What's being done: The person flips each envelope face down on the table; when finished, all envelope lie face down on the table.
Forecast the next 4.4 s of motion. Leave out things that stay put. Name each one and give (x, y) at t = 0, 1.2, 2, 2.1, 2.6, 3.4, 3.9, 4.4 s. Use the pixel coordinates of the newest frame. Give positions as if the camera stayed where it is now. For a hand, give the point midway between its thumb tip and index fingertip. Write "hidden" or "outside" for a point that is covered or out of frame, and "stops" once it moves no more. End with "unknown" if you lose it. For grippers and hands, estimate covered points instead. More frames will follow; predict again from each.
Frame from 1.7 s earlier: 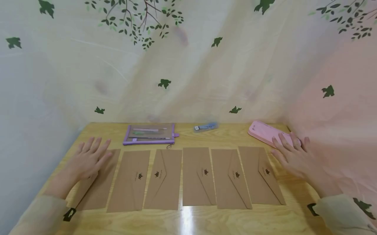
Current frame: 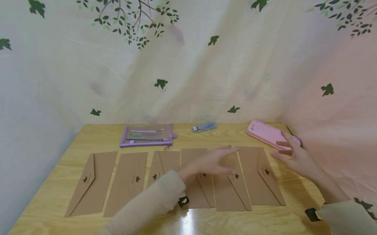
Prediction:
left hand: (239, 159) (250, 163) (242, 164) (243, 165) (245, 166) stops
right hand: (277, 141) (273, 158) (267, 159) (268, 159) (270, 160) stops

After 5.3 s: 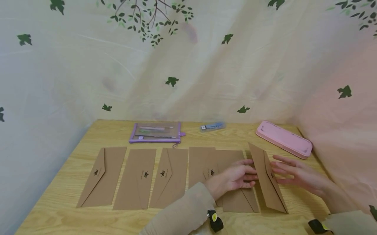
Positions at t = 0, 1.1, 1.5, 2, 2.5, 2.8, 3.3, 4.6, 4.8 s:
brown paper envelope: (267, 178) (271, 178) (270, 177) (272, 175) (274, 175) (276, 174) (279, 176) (277, 181) (277, 181)
left hand: (257, 166) (265, 168) (265, 166) (265, 166) (266, 170) stops
right hand: (275, 160) (274, 161) (272, 160) (272, 159) (274, 160) (279, 161) (287, 162) (286, 173) (286, 174)

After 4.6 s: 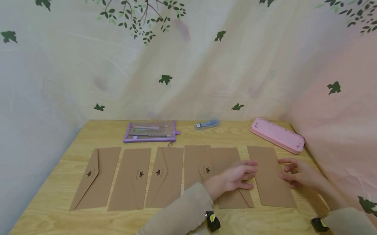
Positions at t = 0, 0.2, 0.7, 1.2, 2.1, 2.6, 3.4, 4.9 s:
left hand: (259, 166) (259, 167) (257, 167) (247, 159) (220, 163) (221, 162) (218, 162) (215, 162)
right hand: (280, 168) (279, 169) (279, 168) (271, 157) (242, 164) (248, 162) (247, 161) (249, 159)

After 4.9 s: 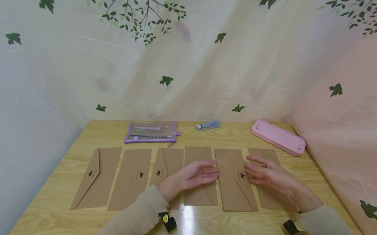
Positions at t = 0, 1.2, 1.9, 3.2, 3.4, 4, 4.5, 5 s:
brown paper envelope: (235, 179) (231, 176) (227, 169) (234, 172) (237, 172) (236, 173) stops
left hand: (215, 163) (213, 159) (220, 155) (226, 165) (225, 165) (221, 164) (219, 164) (210, 159)
right hand: (249, 161) (245, 159) (234, 154) (245, 158) (246, 160) stops

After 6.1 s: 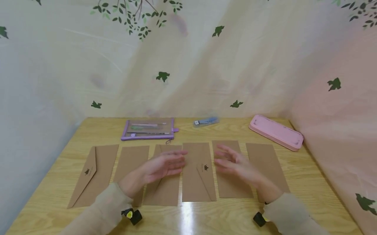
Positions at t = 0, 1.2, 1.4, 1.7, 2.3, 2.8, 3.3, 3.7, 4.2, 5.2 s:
left hand: (184, 156) (180, 157) (179, 157) (179, 157) (178, 156) (178, 156) (178, 157) (180, 154) (188, 152) (194, 160)

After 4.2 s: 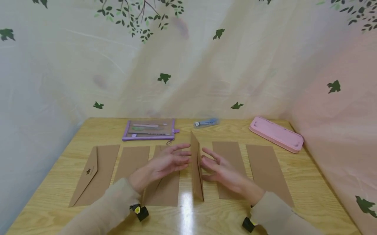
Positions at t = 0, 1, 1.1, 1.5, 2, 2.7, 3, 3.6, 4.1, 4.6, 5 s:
brown paper envelope: (197, 166) (204, 171) (205, 173) (202, 173) (199, 173) stops
left hand: (189, 152) (194, 161) (193, 161) (191, 159) (187, 157) (187, 156) (187, 156) (177, 149) (153, 151) (150, 157) (149, 158)
right hand: (204, 155) (212, 161) (214, 163) (214, 166) (213, 166) (210, 160) (211, 160) (209, 150) (196, 144) (182, 158) (178, 161)

